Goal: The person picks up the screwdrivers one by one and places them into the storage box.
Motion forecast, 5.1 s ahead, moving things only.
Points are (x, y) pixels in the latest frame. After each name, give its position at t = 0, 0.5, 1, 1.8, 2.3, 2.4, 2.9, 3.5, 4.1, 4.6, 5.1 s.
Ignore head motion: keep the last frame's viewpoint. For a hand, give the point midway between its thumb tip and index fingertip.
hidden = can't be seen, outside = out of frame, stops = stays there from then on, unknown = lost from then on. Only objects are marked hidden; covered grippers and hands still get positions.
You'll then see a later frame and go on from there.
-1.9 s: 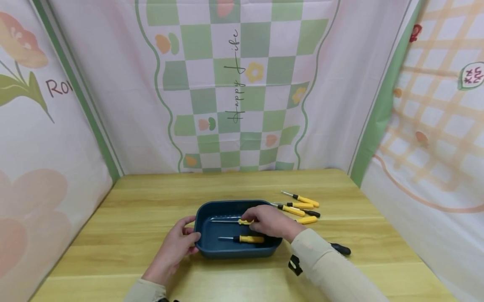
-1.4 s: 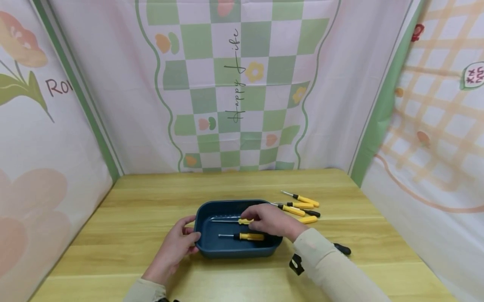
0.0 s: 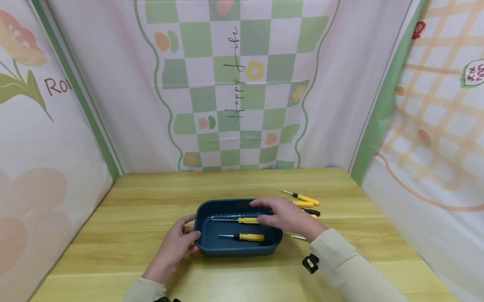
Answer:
black-handled screwdriver: (302, 238) (302, 238) (302, 238) (302, 238) (302, 238) (302, 238) (302, 238) (302, 238) (302, 238) (324, 244) (324, 247)
right hand: (263, 212) (272, 209) (282, 207) (300, 209) (310, 213) (312, 214) (319, 221) (326, 231) (329, 239) (331, 243) (334, 249)

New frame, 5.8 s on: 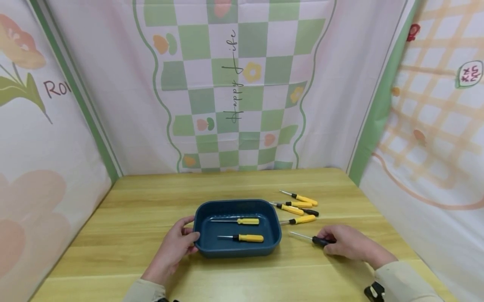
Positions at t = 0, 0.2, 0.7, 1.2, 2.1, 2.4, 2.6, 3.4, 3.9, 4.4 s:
black-handled screwdriver: (320, 242) (318, 239) (315, 228) (310, 221) (293, 209) (288, 208) (285, 207) (276, 206) (271, 207) (265, 208)
right hand: (331, 247) (330, 244) (326, 233) (320, 225) (302, 212) (298, 210) (296, 210) (286, 208) (280, 209) (275, 209)

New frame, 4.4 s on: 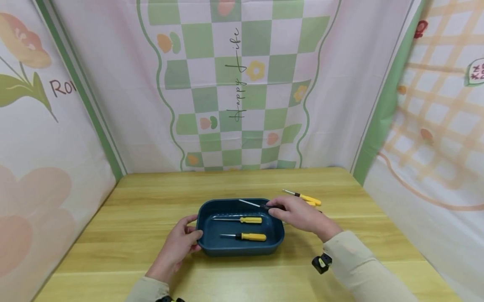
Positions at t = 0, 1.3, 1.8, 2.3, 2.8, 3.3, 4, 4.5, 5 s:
black-handled screwdriver: (267, 208) (253, 211) (250, 215) (248, 219) (247, 223) (247, 224) (246, 224) (246, 225) (247, 229)
right hand: (278, 209) (263, 210) (261, 214) (258, 218) stops

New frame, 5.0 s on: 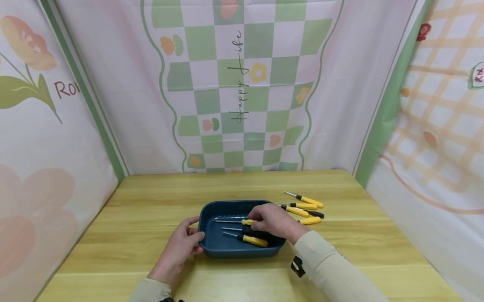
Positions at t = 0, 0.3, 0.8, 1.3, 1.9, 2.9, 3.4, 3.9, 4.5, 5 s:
right hand: (260, 223) (259, 222) (260, 218) (265, 212) (277, 202) (298, 198) (302, 200) (305, 202) (306, 207) (305, 212)

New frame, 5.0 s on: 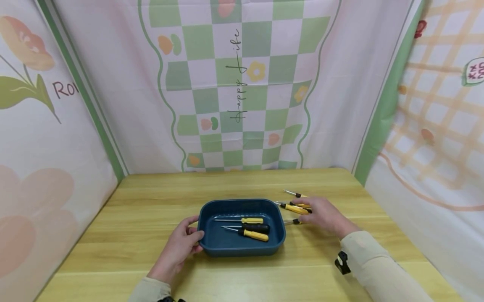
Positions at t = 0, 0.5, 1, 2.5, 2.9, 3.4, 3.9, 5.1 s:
yellow screwdriver with black collar: (299, 221) (299, 221) (299, 221) (302, 221) (301, 221) (301, 223) (302, 223) (298, 207)
right hand: (305, 209) (306, 214) (307, 218) (310, 223) (311, 224) (312, 225) (312, 224) (310, 208)

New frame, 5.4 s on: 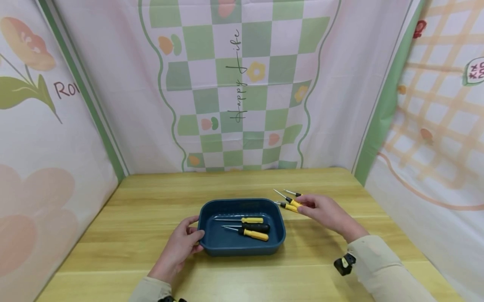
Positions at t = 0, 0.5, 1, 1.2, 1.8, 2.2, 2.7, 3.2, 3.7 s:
yellow screwdriver with black collar: (293, 202) (283, 203) (272, 207) (268, 208) (260, 212) (255, 215) (250, 220) (246, 227) (246, 234)
right hand: (306, 205) (296, 205) (285, 209) (281, 210) (272, 214) (269, 216) (264, 219) (261, 225) (260, 228)

